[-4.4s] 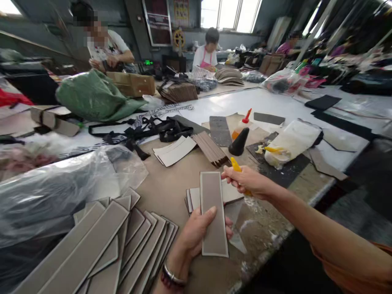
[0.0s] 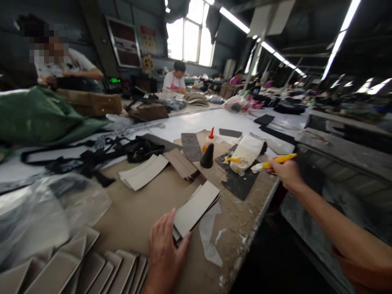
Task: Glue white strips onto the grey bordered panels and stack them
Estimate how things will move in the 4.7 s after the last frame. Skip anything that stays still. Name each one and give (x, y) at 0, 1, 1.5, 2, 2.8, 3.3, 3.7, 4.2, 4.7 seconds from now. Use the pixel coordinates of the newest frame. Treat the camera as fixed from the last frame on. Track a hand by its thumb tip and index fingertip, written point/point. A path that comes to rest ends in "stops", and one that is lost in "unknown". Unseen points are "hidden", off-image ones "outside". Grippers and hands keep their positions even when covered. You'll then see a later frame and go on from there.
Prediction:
yellow glue brush: (276, 161) (216, 195) (227, 183) (214, 210) (207, 205) (224, 191) (232, 190) (254, 191) (260, 194)
white strip: (197, 207) (197, 207) (197, 207) (197, 207) (197, 207) (197, 207) (197, 207) (183, 203) (153, 207)
left hand: (183, 232)/(175, 212) (184, 235)/(171, 211) (184, 233)/(172, 212) (184, 233)/(173, 213) (186, 235)/(173, 212) (184, 234)/(172, 213) (185, 232)/(172, 212) (170, 232)/(150, 209) (144, 225)/(122, 212)
right hand: (268, 160)/(269, 162) (207, 195)/(211, 195) (219, 183)/(220, 183) (210, 209)/(202, 207) (199, 206)/(202, 207) (216, 191)/(216, 192) (224, 190)/(222, 189) (242, 188)/(240, 186) (247, 192)/(246, 190)

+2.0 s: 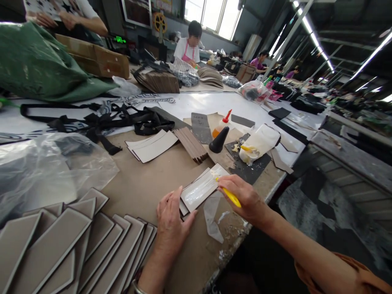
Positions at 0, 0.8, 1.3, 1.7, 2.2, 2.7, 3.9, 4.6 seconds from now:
yellow glue brush: (227, 193) (222, 188) (240, 176) (251, 177) (283, 181) (289, 186) (218, 187) (237, 182)
white strip: (204, 187) (204, 187) (204, 187) (204, 187) (194, 180) (162, 180) stops
left hand: (190, 209)/(182, 189) (192, 210)/(182, 188) (190, 209)/(182, 189) (192, 208)/(182, 188) (181, 206)/(163, 182) (154, 196)/(132, 180) (191, 209)/(179, 190) (194, 210)/(180, 190)
right hand: (223, 191)/(215, 189) (214, 187)/(215, 188) (231, 175)/(229, 176) (242, 175)/(239, 174) (268, 177)/(266, 175) (275, 182)/(271, 179) (211, 187)/(212, 187) (232, 181)/(228, 180)

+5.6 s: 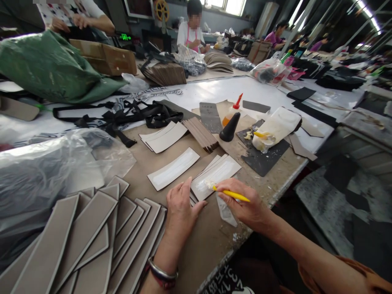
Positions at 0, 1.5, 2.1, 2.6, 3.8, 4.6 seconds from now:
yellow glue brush: (230, 193) (253, 180) (334, 180) (305, 178) (248, 160) (230, 182)
white strip: (216, 176) (216, 176) (225, 178) (239, 194) stops
left hand: (202, 200)/(191, 179) (203, 199)/(192, 177) (217, 199)/(207, 177) (234, 223)/(222, 195) (201, 200)/(192, 183) (203, 201)/(192, 184)
right hand: (223, 193)/(218, 191) (245, 177)/(241, 178) (324, 173)/(313, 172) (296, 172)/(289, 172) (242, 158)/(242, 160) (228, 179)/(223, 178)

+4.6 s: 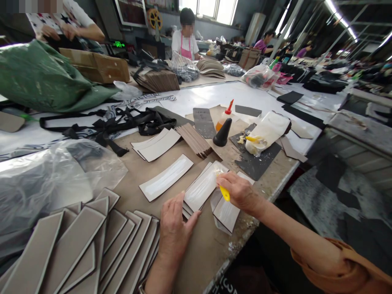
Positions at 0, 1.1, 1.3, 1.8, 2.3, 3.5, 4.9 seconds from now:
yellow glue brush: (223, 189) (223, 185) (217, 201) (220, 208) (224, 184) (166, 177) (186, 167)
left hand: (197, 209)/(185, 192) (197, 209)/(185, 191) (197, 208)/(185, 191) (197, 209)/(185, 191) (200, 212)/(184, 191) (158, 199)/(144, 184) (157, 200)/(143, 186)
right hand: (222, 185)/(216, 185) (221, 182)/(216, 182) (216, 196)/(209, 196) (213, 208)/(207, 206) (214, 185)/(214, 185) (157, 178)/(161, 178) (187, 167)/(180, 168)

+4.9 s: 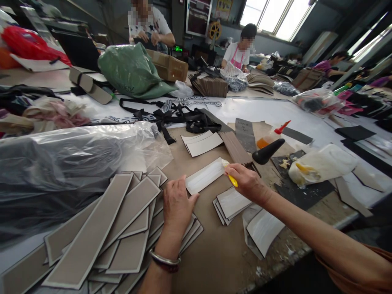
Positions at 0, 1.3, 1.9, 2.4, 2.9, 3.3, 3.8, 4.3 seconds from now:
yellow glue brush: (231, 176) (374, 253) (388, 269) (349, 246) (288, 218) (263, 214) (285, 199) (256, 223)
white strip: (239, 198) (239, 198) (201, 255) (222, 267) stops
left hand: (194, 196)/(186, 179) (234, 223)/(234, 197) outside/(169, 262) outside/(204, 269) (234, 225)/(222, 203) (226, 226)/(219, 210) (223, 223)/(218, 204) (225, 224)/(219, 202)
right hand: (231, 176)/(224, 175) (351, 244)/(351, 239) (355, 254)/(355, 250) (326, 237)/(323, 233) (278, 214)/(273, 211) (258, 212)/(252, 212) (279, 196)/(278, 198) (255, 220)/(247, 215)

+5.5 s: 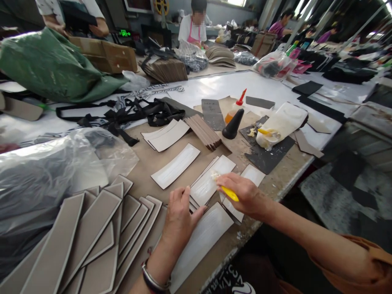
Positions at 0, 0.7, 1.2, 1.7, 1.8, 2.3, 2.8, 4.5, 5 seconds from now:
yellow glue brush: (226, 189) (229, 182) (239, 170) (250, 157) (249, 166) (258, 167) (234, 139) (265, 175) hidden
white strip: (201, 243) (201, 243) (201, 243) (201, 243) (201, 243) (201, 243) (201, 243) (215, 180) hidden
left hand: (202, 204)/(191, 188) (202, 206)/(191, 188) (202, 204)/(191, 187) (202, 204)/(191, 187) (203, 205)/(191, 188) (202, 204)/(190, 187) (193, 200)/(186, 184) unknown
right hand: (221, 188)/(214, 186) (220, 183)/(220, 184) (226, 171)/(226, 172) (243, 156)/(242, 157) (241, 166)/(239, 168) (248, 164)/(245, 167) (224, 142)/(221, 146) (247, 175)/(246, 182) unknown

